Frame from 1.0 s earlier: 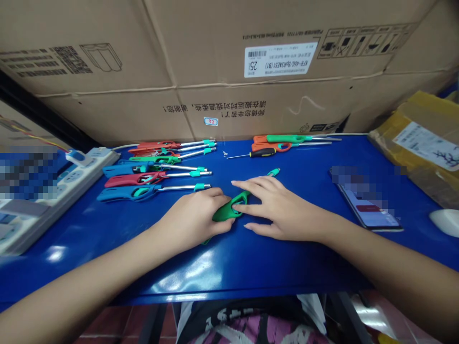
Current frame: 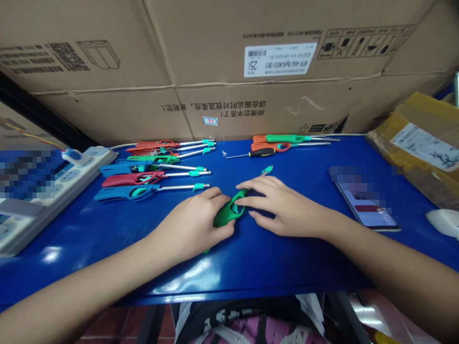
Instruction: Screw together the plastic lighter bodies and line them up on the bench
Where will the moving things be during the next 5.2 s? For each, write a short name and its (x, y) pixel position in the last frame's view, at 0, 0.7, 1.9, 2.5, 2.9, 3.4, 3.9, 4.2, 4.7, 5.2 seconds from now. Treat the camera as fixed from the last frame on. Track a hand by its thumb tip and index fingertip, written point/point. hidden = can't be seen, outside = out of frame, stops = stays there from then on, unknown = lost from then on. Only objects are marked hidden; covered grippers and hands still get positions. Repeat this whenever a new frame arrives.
green utility lighter: (236, 204) (182, 212) (155, 199) (136, 207) stops
orange utility lighter: (283, 147) (283, 147) (283, 147) (284, 147) (279, 169) (274, 197) (270, 199) (269, 199) (257, 215) (261, 210)
black and yellow screwdriver: (253, 154) (253, 154) (255, 166) (309, 128) (320, 130) (292, 184) (261, 200) (260, 199) (244, 192) (245, 189)
left hand: (231, 221)/(230, 209) (167, 219)/(191, 202) (161, 188)/(178, 191) (268, 164)/(262, 147) (264, 209)/(261, 186) (264, 225)/(265, 200) (263, 228)/(265, 205) (263, 228)/(264, 207) (262, 228)/(261, 216) (260, 225)/(256, 218)
right hand: (253, 214)/(237, 206) (255, 203)/(242, 189) (267, 173)/(263, 169) (333, 122)/(329, 137) (339, 127)/(343, 141) (305, 153)/(302, 165) (275, 184)/(279, 192) (271, 184)/(275, 189) (234, 188)/(261, 195) (252, 183)/(248, 185)

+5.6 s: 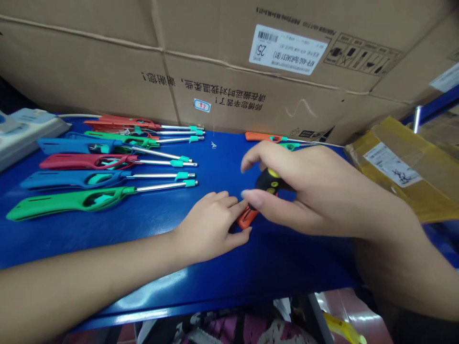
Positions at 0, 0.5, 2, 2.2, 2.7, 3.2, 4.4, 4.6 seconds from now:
black and yellow screwdriver: (265, 185) (263, 195) (265, 192) (265, 192) (264, 186) (265, 191) (270, 192) (267, 194)
right hand: (249, 194)/(243, 178) (256, 188)/(249, 180) (258, 185)/(269, 188) (263, 197)/(259, 194) (255, 188)/(256, 180) (258, 200)/(261, 186) (263, 192)/(252, 174) (266, 190)/(250, 172)

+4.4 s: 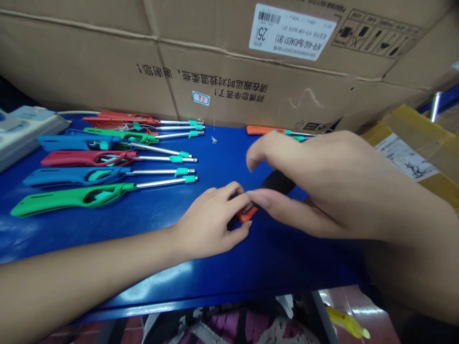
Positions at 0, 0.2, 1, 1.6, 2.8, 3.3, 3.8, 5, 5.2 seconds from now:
orange utility lighter: (250, 210) (250, 209) (250, 209) (250, 209) (248, 210) (270, 194) (274, 194) stops
black and yellow screwdriver: (270, 187) (266, 189) (265, 189) (267, 186) (265, 186) (283, 164) (280, 155) stops
left hand: (247, 221)/(251, 212) (248, 222)/(250, 213) (247, 221)/(248, 213) (248, 221)/(249, 212) (247, 222)/(248, 214) (243, 220)/(244, 214) (244, 210)/(244, 212) (246, 206)/(232, 206) (242, 179)/(230, 182)
right hand: (262, 188)/(251, 169) (265, 185)/(248, 167) (266, 193)/(261, 180) (264, 189)/(249, 159) (258, 194)/(247, 167) (295, 139)/(301, 148) (288, 145)/(297, 156) stops

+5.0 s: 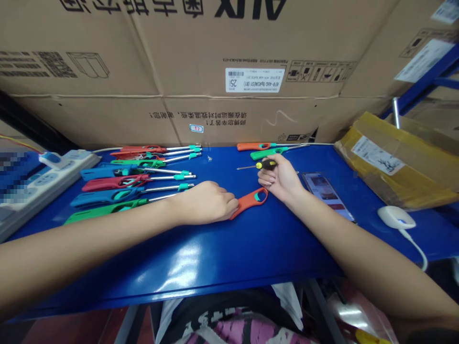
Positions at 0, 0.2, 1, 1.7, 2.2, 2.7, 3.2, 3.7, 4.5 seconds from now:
orange utility lighter: (257, 197) (257, 197) (257, 197) (256, 198) (225, 203) (208, 199) (216, 197) (222, 200) (224, 202)
black and yellow screwdriver: (260, 165) (261, 165) (259, 163) (241, 173) stops
left hand: (235, 209)/(224, 211) (230, 188)/(222, 191) (210, 156)/(209, 155) (248, 209)/(252, 196) (220, 218)/(219, 213) unknown
right hand: (265, 157)/(274, 165) (265, 157)/(273, 165) (264, 153)/(270, 163) (252, 178)/(244, 167) (229, 209)/(231, 208) (243, 192)/(241, 191) (244, 179)/(242, 183) (241, 168)/(231, 182) (224, 188)/(224, 187)

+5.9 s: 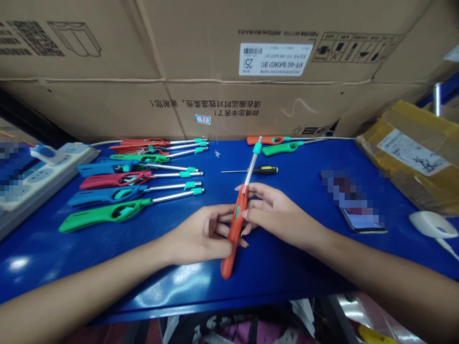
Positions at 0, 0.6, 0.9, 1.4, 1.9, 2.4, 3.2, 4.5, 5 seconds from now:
orange utility lighter: (240, 205) (240, 209) (241, 209) (239, 209) (239, 206) (240, 198) (232, 191) stops
left hand: (237, 258)/(256, 217) (233, 259)/(252, 225) (233, 258)/(250, 226) (238, 256)/(250, 224) (238, 252)/(250, 219) (244, 248)/(252, 208) (247, 239)/(248, 195) (247, 238)/(241, 187) (245, 234)/(236, 188)
right hand: (241, 219)/(236, 194) (241, 210)/(236, 197) (242, 205)/(237, 197) (241, 211)/(234, 197) (242, 225)/(235, 195) (243, 225)/(233, 189) (239, 228)/(229, 189) (239, 223)/(232, 185) (237, 220)/(232, 185)

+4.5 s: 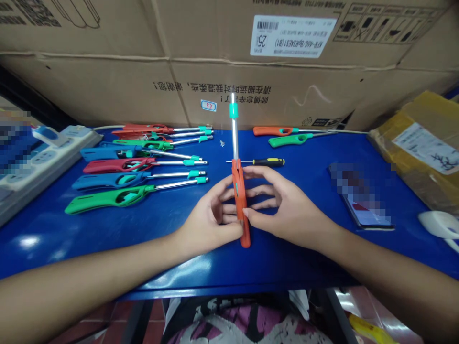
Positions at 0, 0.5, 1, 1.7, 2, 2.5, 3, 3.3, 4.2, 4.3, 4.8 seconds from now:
orange utility lighter: (239, 182) (237, 181) (249, 180) (247, 186) (246, 185) (245, 187) (245, 187) (245, 188) (248, 190) stops
left hand: (252, 228)/(247, 177) (250, 224)/(242, 177) (251, 217)/(248, 181) (251, 221)/(245, 197) (251, 218)/(245, 199) (253, 225)/(244, 200) (256, 229)/(245, 201) (257, 229)/(244, 202) (257, 224)/(247, 205) stops
right hand: (244, 213)/(238, 174) (242, 210)/(237, 174) (240, 206)/(245, 181) (240, 206)/(245, 187) (242, 205)/(244, 187) (244, 212)/(237, 179) (244, 217)/(235, 177) (243, 218)/(234, 179) (243, 196)/(245, 184) (242, 199)/(242, 187) (243, 203)/(242, 192)

